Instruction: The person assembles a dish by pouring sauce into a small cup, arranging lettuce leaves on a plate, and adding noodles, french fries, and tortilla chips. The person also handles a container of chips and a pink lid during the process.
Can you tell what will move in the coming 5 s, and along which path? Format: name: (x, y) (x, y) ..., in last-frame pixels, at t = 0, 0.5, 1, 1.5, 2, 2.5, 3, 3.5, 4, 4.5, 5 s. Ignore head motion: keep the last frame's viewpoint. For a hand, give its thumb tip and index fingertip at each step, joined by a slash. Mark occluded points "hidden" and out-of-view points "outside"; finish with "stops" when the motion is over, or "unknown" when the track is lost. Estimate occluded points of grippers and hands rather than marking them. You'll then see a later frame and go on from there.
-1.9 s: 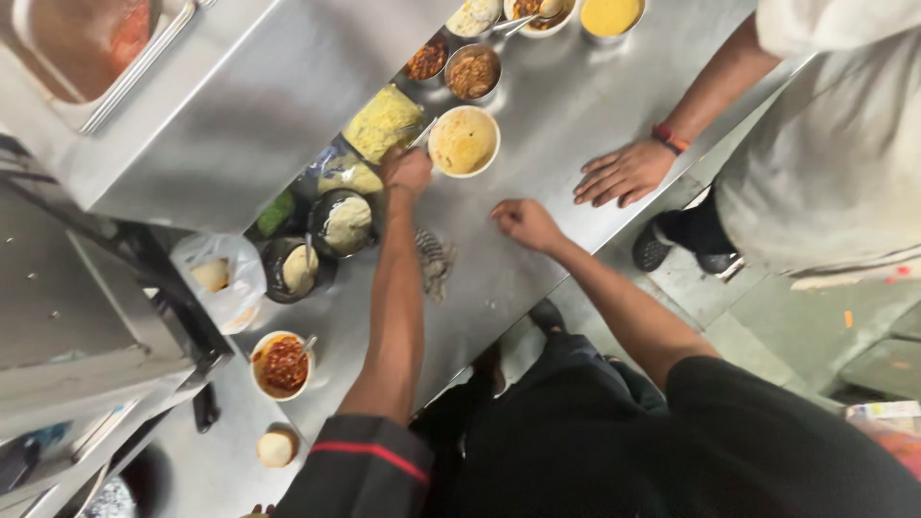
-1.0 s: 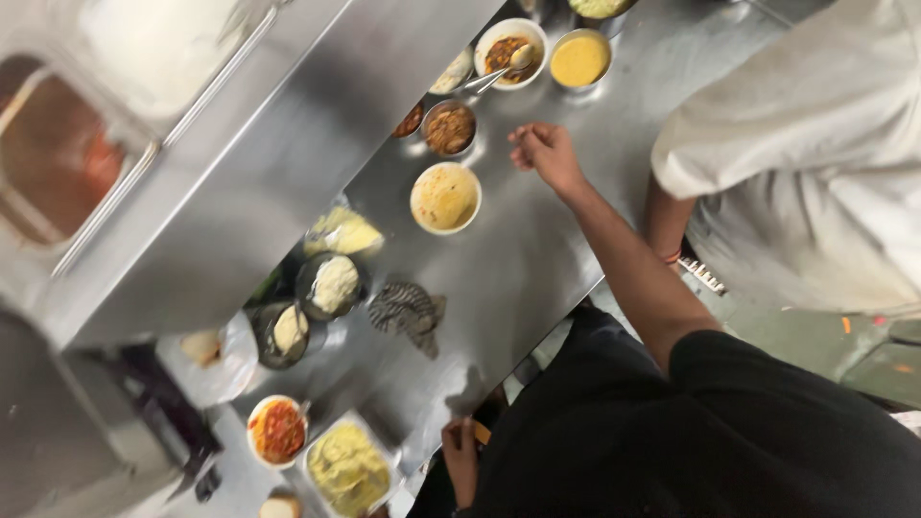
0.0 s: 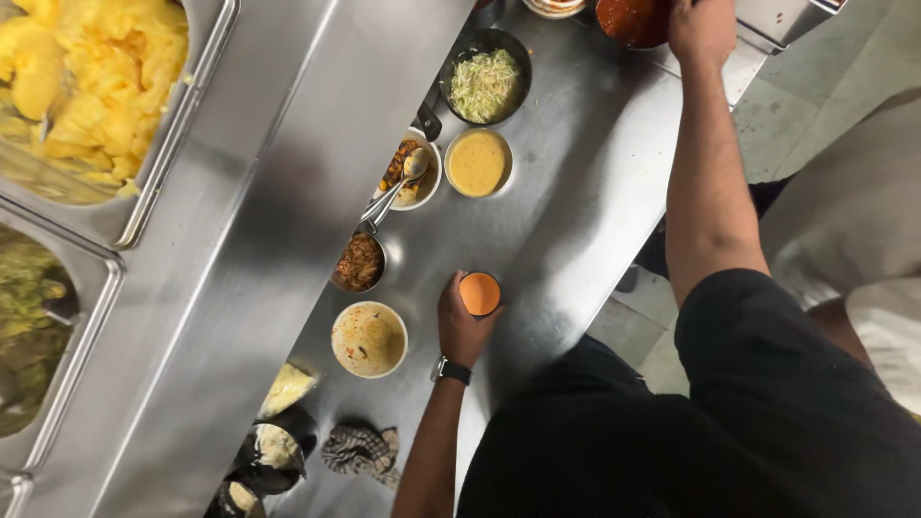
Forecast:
small steel sauce cup: (479, 294) (477, 290) (491, 303) (483, 320) (483, 319) (483, 323) (484, 319) (482, 306) (483, 284) (476, 276) (454, 273)
black tub of red sauce: (635, 17) (615, 98) (507, 262) (473, 323) (474, 326) (477, 321) (479, 308) (502, 242) (512, 205) (550, 159) (628, 39)
left hand: (501, 308)/(459, 272) (506, 302)/(445, 272) (528, 316)/(448, 286) (522, 325)/(439, 305) (523, 323)/(440, 303) (523, 328)/(435, 309) (524, 325)/(436, 304) (520, 317)/(437, 295) (521, 295)/(440, 272) (506, 285)/(443, 263) (483, 278)/(424, 261)
right hand: outside (672, 80)/(681, 89) (553, 209)/(571, 219) (515, 265)/(497, 257) (516, 271)/(501, 261) (517, 271)/(509, 260) (522, 261)/(511, 247) (549, 204)/(574, 224) (565, 184)/(586, 203) (597, 155)/(599, 172) (673, 26)/(670, 44)

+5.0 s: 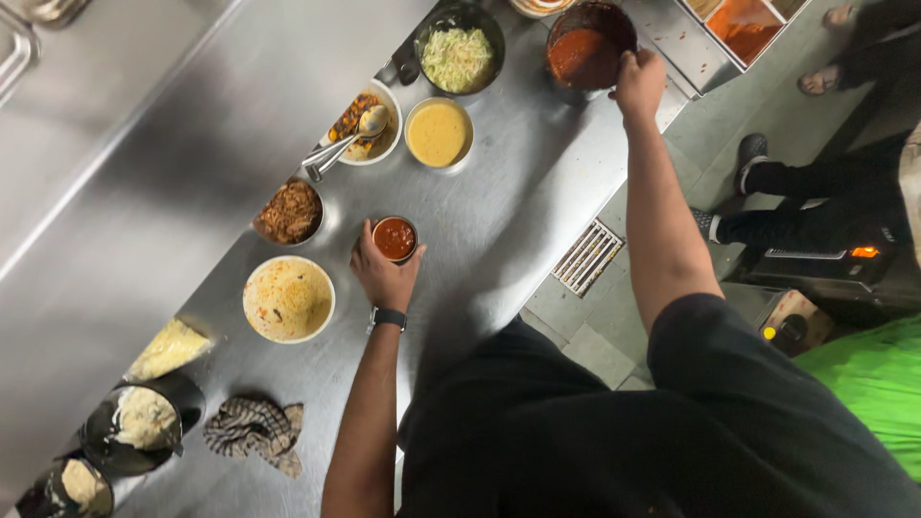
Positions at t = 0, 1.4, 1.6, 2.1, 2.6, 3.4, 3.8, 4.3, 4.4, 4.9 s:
black tub of red sauce: (590, 50) (600, 16) (602, 36) stops
striped cloth: (253, 432) (253, 432) (253, 432) (281, 404) (383, 375) (426, 329) stops
empty yellow-stained paper bowl: (288, 299) (288, 299) (288, 299) (288, 299) (288, 299) (325, 361) (492, 236) (525, 155) stops
paper bowl with saucy leftovers: (541, 4) (541, 4) (541, 4) (541, 4) (541, 4) (541, 4) (541, 4) outside outside outside
left hand: (424, 249)/(366, 219) (384, 366)/(349, 356) (349, 399)/(314, 397) (309, 413)/(288, 413) (299, 368)/(303, 362) (326, 387)/(319, 374) (482, 258)/(474, 260) (514, 143)/(502, 137) (527, 105)/(517, 102) outside/(501, 2)
right hand: (627, 50)/(622, 65) (591, 70)/(613, 52) (589, 70)/(590, 52) (376, 348)/(346, 335) (392, 382)/(391, 365) (470, 321)/(461, 298) (562, 33)/(552, 22) unknown

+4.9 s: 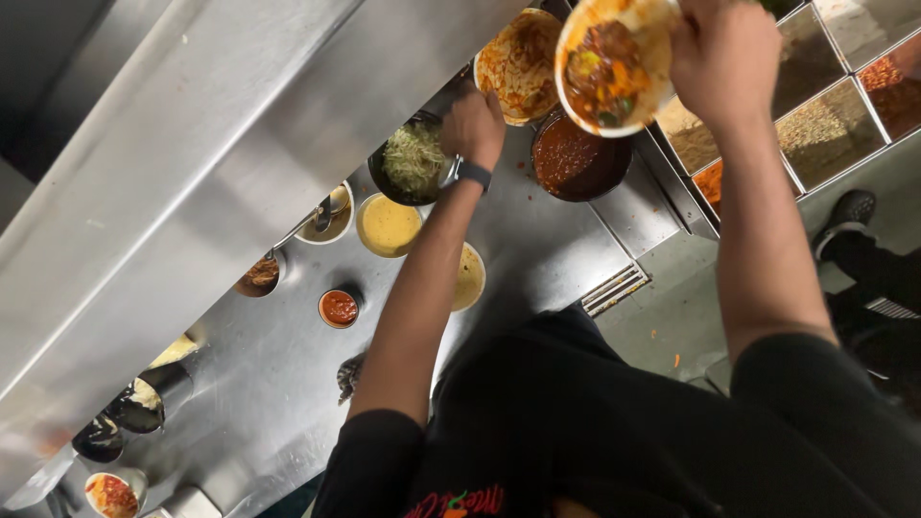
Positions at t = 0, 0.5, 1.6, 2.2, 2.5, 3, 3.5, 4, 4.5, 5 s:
striped cloth: (350, 377) (350, 377) (350, 377) (350, 377) (350, 377) (350, 377) (381, 364) (452, 296) (487, 285) (487, 285)
empty yellow-stained paper bowl: hidden hidden hidden (789, 239) (585, 286) (434, 298) (467, 290) (518, 350) (662, 396) (796, 451)
paper bowl with saucy leftovers: (616, 65) (558, 100) (496, 142) (529, 65) (523, 92) stops
orange-stained paper bowl: (518, 66) (486, 110) (495, 198) (520, 112) hidden hidden hidden hidden hidden hidden
left hand: (491, 91)/(476, 98) (467, 134)/(456, 145) (461, 178)/(455, 185) (501, 89)/(495, 95) (466, 190)/(472, 183) (351, 379)/(347, 377) (384, 394)/(378, 374) (438, 315)/(441, 295) (600, 346)/(598, 338) (692, 352)/(681, 343)
right hand: (689, 34)/(688, 31) (619, 74)/(620, 69) unknown

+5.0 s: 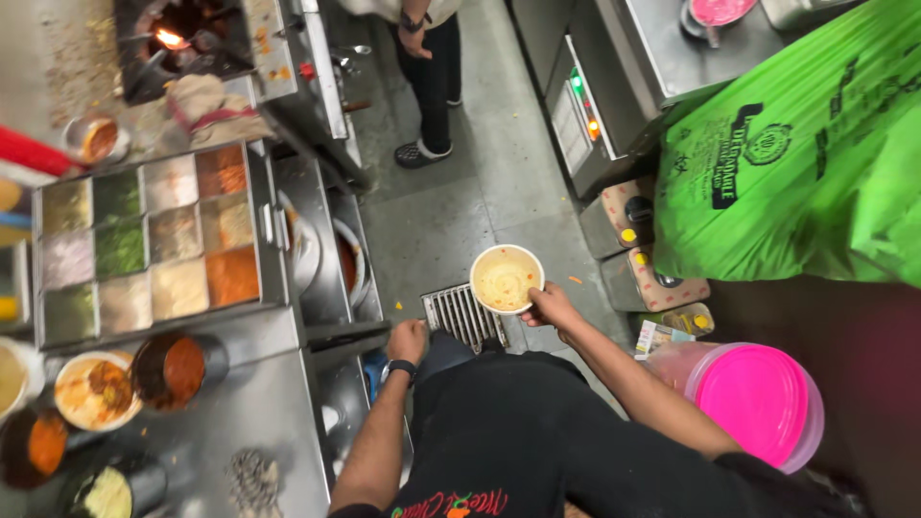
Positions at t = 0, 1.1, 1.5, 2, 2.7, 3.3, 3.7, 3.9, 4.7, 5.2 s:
empty yellow-stained paper bowl: (507, 279) outside outside outside outside hidden hidden hidden hidden hidden
left hand: (423, 319)/(421, 322) (413, 127)/(409, 139) (475, 107)/(476, 117) (479, 74)/(476, 80) (464, 111)/(470, 130) (461, 197)/(462, 204) (478, 249)/(479, 256) (514, 281)/(518, 285) (550, 424)/(553, 415) (528, 473)/(533, 466)
right hand: (532, 292)/(525, 293) (576, 14)/(561, 25) outside outside (517, 35)/(525, 40) (492, 92)/(501, 93) (464, 141)/(467, 149) (446, 182)/(451, 183) (386, 443)/(388, 448) outside

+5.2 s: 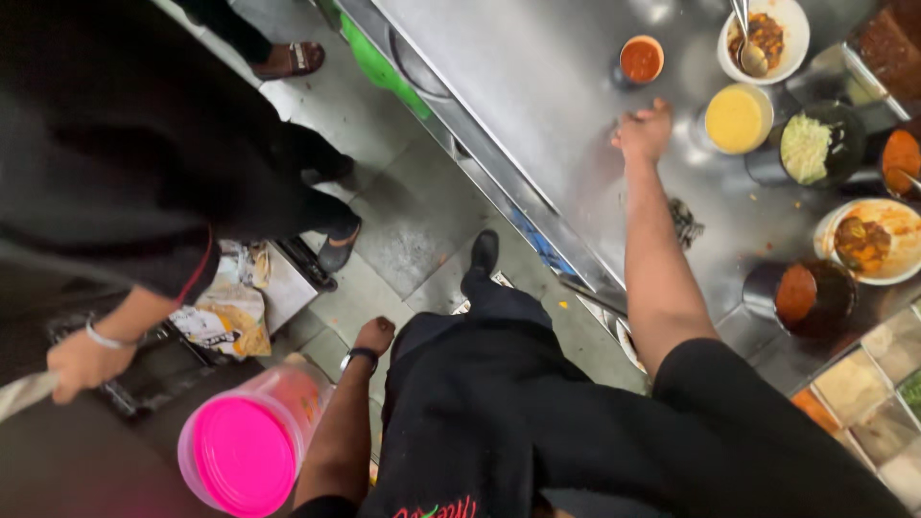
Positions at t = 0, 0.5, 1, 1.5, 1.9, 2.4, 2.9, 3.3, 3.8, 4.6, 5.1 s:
small steel sauce cup: (640, 60) outside hidden hidden hidden hidden hidden outside stops
steel pan of lettuce: hidden hidden hidden hidden (436, 134) (432, 136) (383, 179) (375, 204) (462, 98) outside outside
left hand: (397, 319)/(394, 321) (390, 196)/(391, 202) (406, 167)/(402, 176) (454, 156)/(446, 156) (462, 147)/(449, 151) (436, 167)/(433, 171) (362, 222)/(358, 225) (327, 267)/(330, 272) (360, 168)/(373, 167) (360, 129)/(380, 140) (372, 100)/(424, 105)
right hand: (622, 115)/(652, 96) outside (550, 43)/(561, 29) (529, 58)/(555, 51) (502, 50)/(520, 35) (514, 60)/(527, 38) (536, 70)/(554, 54) (541, 81)/(549, 64) (653, 144)/(640, 141) (342, 109)/(342, 112) (426, 68)/(426, 63)

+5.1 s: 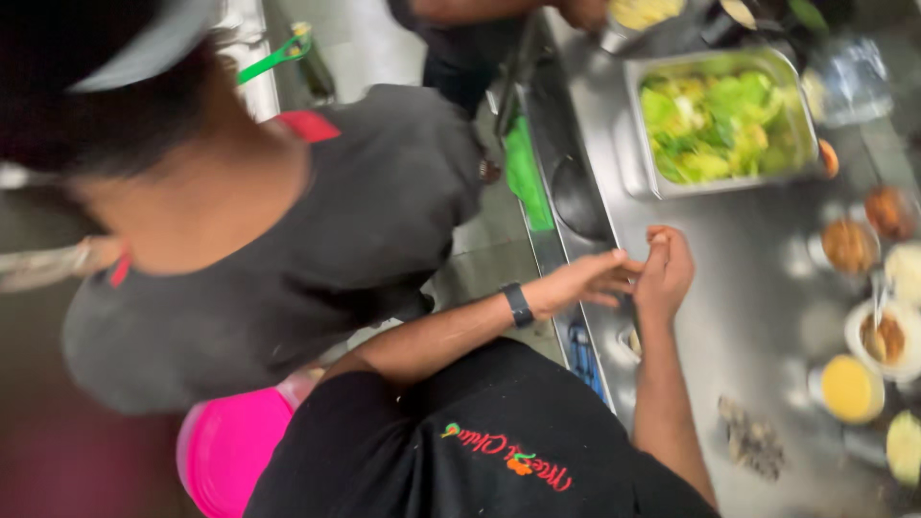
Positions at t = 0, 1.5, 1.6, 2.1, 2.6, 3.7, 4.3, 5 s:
steel pan of lettuce: (719, 122) (719, 122) (719, 122) (719, 122) (719, 122) (719, 122) (712, 154) (707, 164)
left hand: (615, 248)/(640, 266) (589, 346)/(585, 351) (566, 347)/(564, 348) (515, 376)/(513, 373) (543, 401)/(539, 406) (636, 156)/(628, 160) (617, 153)/(597, 152) (665, 125)/(653, 123)
right hand: (653, 243)/(650, 237) (785, 421)/(821, 418) (695, 382)/(718, 370) (560, 494)/(566, 479) (622, 483)/(630, 473) (668, 283)/(660, 277) (639, 209)/(619, 162) (628, 203)/(606, 165)

